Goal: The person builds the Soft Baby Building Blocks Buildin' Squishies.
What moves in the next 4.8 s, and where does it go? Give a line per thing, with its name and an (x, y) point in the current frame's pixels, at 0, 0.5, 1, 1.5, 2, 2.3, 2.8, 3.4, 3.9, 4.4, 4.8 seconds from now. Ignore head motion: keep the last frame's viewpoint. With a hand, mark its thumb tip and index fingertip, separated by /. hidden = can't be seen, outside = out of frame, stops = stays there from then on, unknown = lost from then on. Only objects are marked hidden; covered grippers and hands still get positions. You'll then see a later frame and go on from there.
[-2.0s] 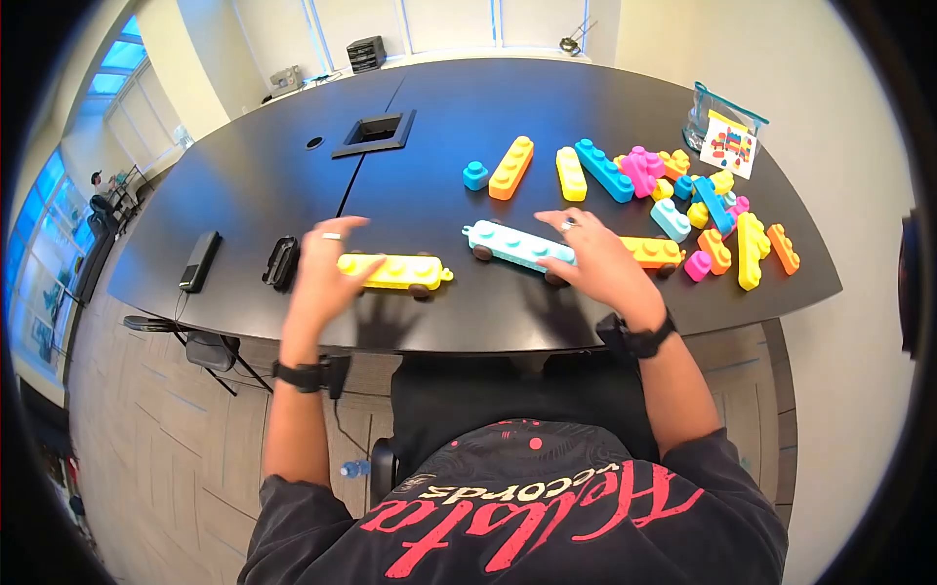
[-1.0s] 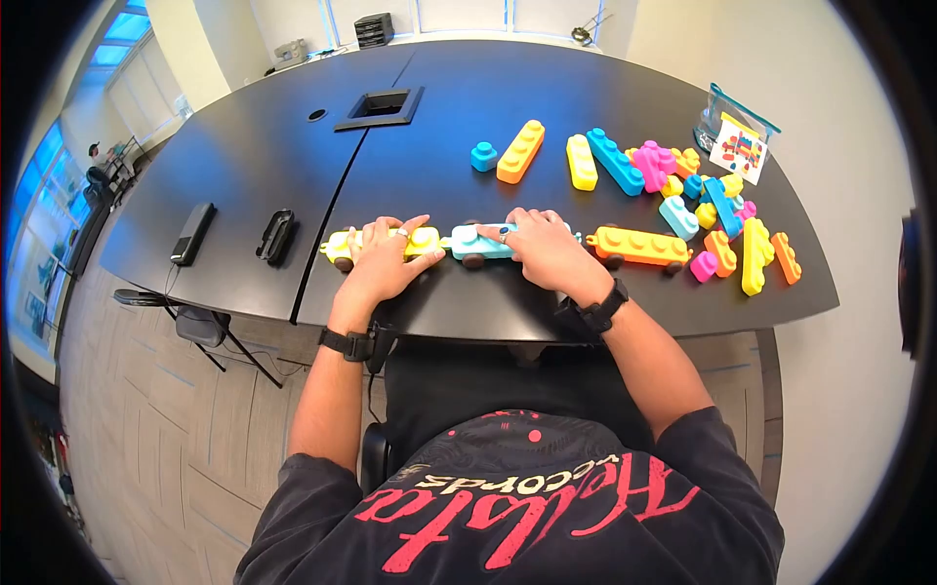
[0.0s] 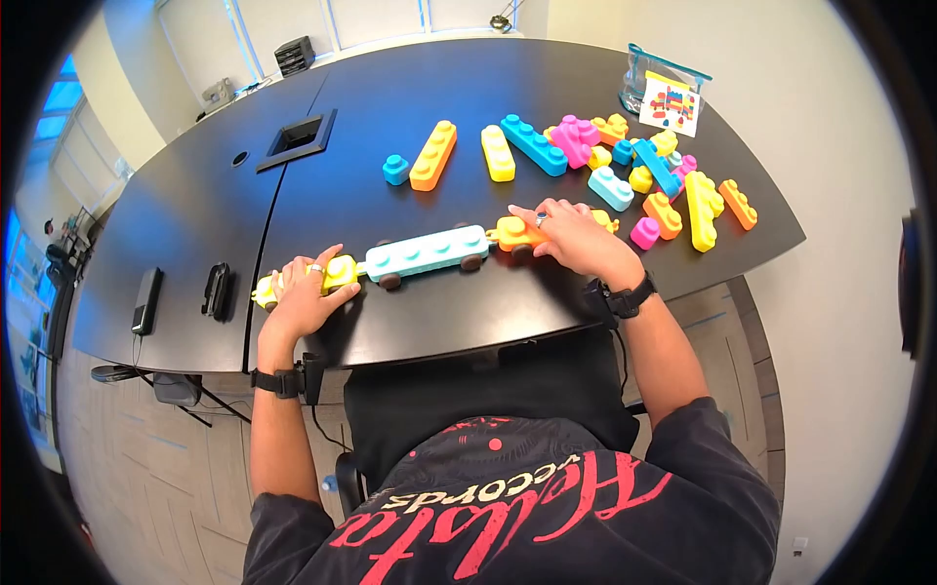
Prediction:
yellow wheeled train base: (306, 281) (306, 280) (313, 278) (330, 274) (331, 274) (333, 273) (334, 275) (332, 278) (338, 271) (329, 278) (353, 257)
orange wheeled train base: (550, 230) (554, 231) (558, 230) (575, 228) stops
pink single-stud block: (644, 233) (644, 233) (644, 233) (644, 233) (644, 233) (644, 233) (644, 233) (644, 233) (650, 234) (287, 258) (277, 280)
left hand: (354, 288)/(338, 245) (354, 284)/(340, 242) (362, 293)/(342, 237) (310, 307)/(273, 253) (304, 304)/(264, 268) (306, 300)/(269, 269) (300, 295)/(269, 270) (298, 298)/(273, 272) (306, 294)/(281, 270) (307, 297)/(276, 271) (310, 297)/(284, 274)
right hand: (539, 247)/(516, 210) (541, 243)/(515, 208) (551, 249)/(523, 202) (563, 258)/(550, 195) (583, 265)/(563, 203) (572, 241)/(550, 183) (617, 148)/(613, 122) (674, 184)/(660, 168) (660, 234)/(658, 221) (296, 251)/(278, 242) (285, 277)/(285, 267)

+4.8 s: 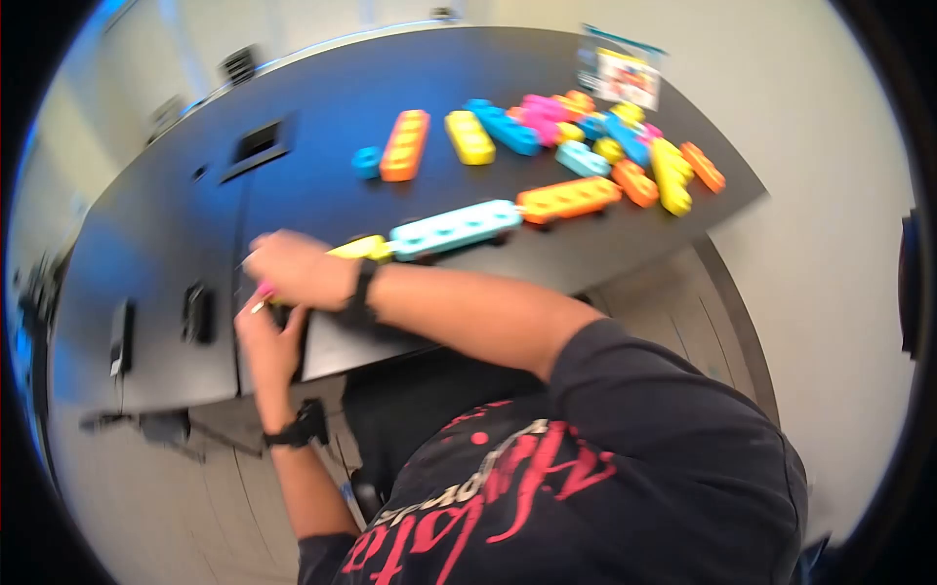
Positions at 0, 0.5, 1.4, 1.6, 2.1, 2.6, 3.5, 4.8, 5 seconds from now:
yellow wheeled train base: (340, 256) (327, 271) (327, 274) (326, 273) (329, 271) (326, 270) (329, 281) (318, 287) (317, 289)
pink three-stud block: hidden hidden hidden (638, 154) (642, 159) (593, 72) (317, 259) (333, 264) (336, 264)
teal three-stud block: (625, 139) (625, 139) (577, 103) (597, 109) stops
left hand: (301, 303)/(270, 283) (297, 301)/(263, 278) (296, 302)/(259, 283) (296, 303)/(259, 284) (299, 301)/(263, 282) (298, 302)/(261, 279) (275, 292)/(256, 272) stops
right hand: (273, 284)/(273, 274) (531, 111)/(531, 97) (581, 96)/(607, 109) (620, 105)/(634, 109) (632, 140)/(648, 147) (601, 100)/(615, 92) (362, 255)/(320, 227) (363, 251)/(345, 243) (367, 250)/(345, 239)

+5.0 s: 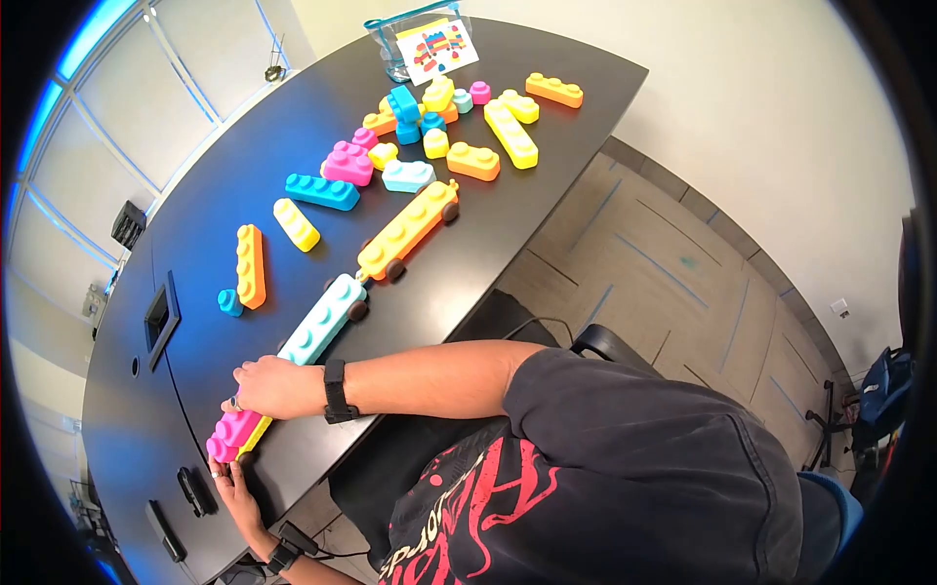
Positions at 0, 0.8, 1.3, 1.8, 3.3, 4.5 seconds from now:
yellow single-stud block: (384, 155) (384, 155) (384, 155) (362, 141) (218, 428) (218, 428)
light blue two-stud block: (408, 175) (408, 175) (408, 175) (408, 175) (408, 175) (233, 407)
right hand: (253, 402)/(235, 401) (264, 365)/(225, 320) (391, 136)/(376, 121) (372, 141)/(363, 123) (270, 223)/(272, 197) (243, 413)/(213, 401)

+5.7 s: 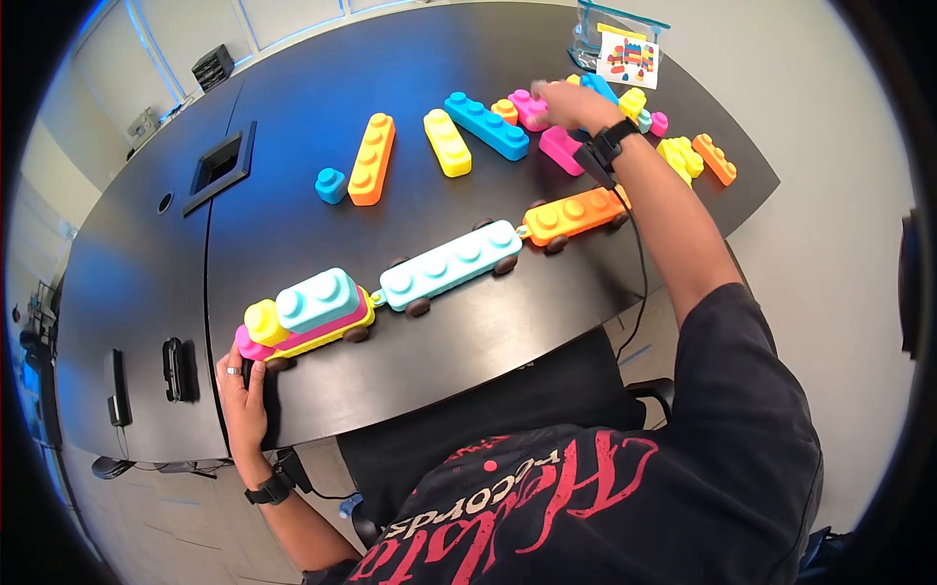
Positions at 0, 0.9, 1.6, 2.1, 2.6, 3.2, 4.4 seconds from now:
teal three-stud block: (597, 88) (597, 88) (597, 88) (597, 88) (599, 91) (577, 112) (577, 112)
orange single-stud block: (504, 111) (362, 228) (281, 299) stops
orange single-stud block: (574, 80) (574, 80) (574, 80) (574, 80) (574, 80) (578, 88) (320, 274)
right hand: (538, 118)/(536, 94) (399, 227)/(378, 182) (273, 310)/(266, 286) (543, 125)/(550, 118) (594, 94)/(617, 98) (583, 68)/(586, 71) (325, 293)/(293, 253)

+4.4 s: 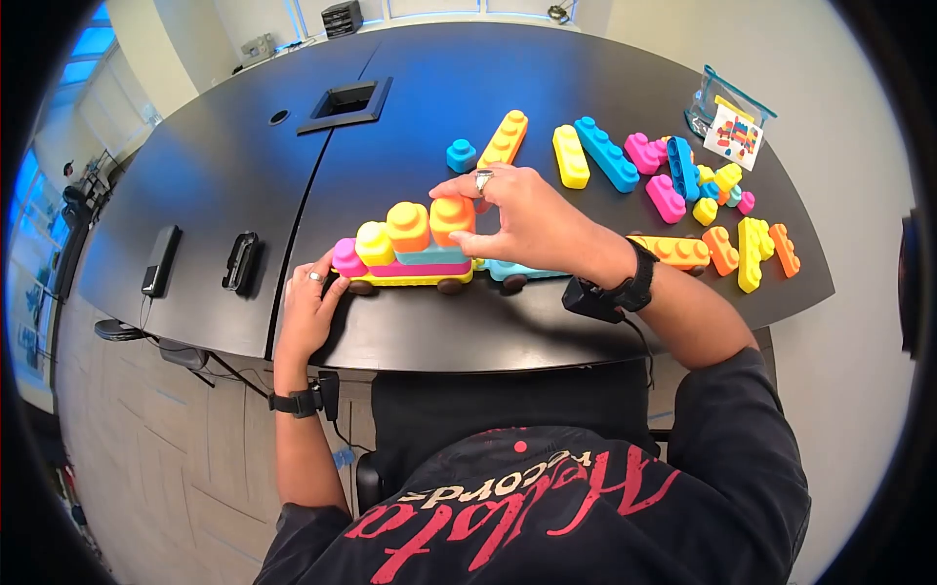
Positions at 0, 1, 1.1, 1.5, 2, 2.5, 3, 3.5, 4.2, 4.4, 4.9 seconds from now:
yellow wheeled train base: (410, 279) (390, 275) (396, 275) (401, 277) (396, 277) (398, 275) (399, 275) (394, 276) stops
long orange four-stud block: (504, 142) (504, 142) (504, 142) (506, 147) (529, 149) (544, 246) (540, 251) stops
left hand: (344, 276)/(337, 245) (338, 272)/(336, 251) (337, 271)/(335, 248) (334, 271)/(336, 250) (361, 284)/(333, 249) (359, 282)/(329, 244) (356, 281)/(330, 249) (349, 272)/(330, 256) (365, 284)/(342, 261) stops
right hand: (461, 233)/(444, 189) (449, 264)/(459, 154) (499, 212)/(513, 120) (509, 130)/(529, 133) (550, 153)/(538, 135) (569, 256)/(539, 210) (563, 271)/(548, 219) (540, 270)/(547, 223) (558, 253)/(552, 211) (557, 269)/(545, 226) (552, 265)/(543, 217)

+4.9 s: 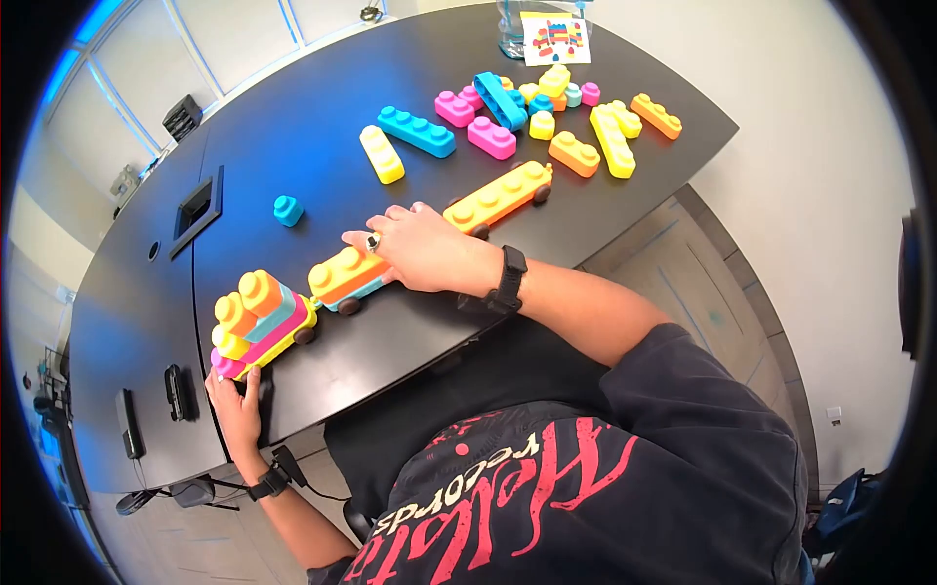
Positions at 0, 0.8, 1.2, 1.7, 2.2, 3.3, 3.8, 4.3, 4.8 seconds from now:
teal single-stud block: (287, 211) (286, 214) (271, 206) (311, 280) stops
yellow three-stud block: (382, 154) (382, 154) (382, 154) (382, 154) (382, 154) (369, 240) (367, 244) (376, 240) (376, 240)
right hand: (386, 268)/(353, 233) (283, 209)/(256, 207) (282, 216)/(272, 195) (319, 296)/(293, 264) (314, 297)/(285, 236) (409, 234)/(336, 221) (411, 250)/(348, 228) (392, 166)/(372, 127) (483, 135)/(487, 117)

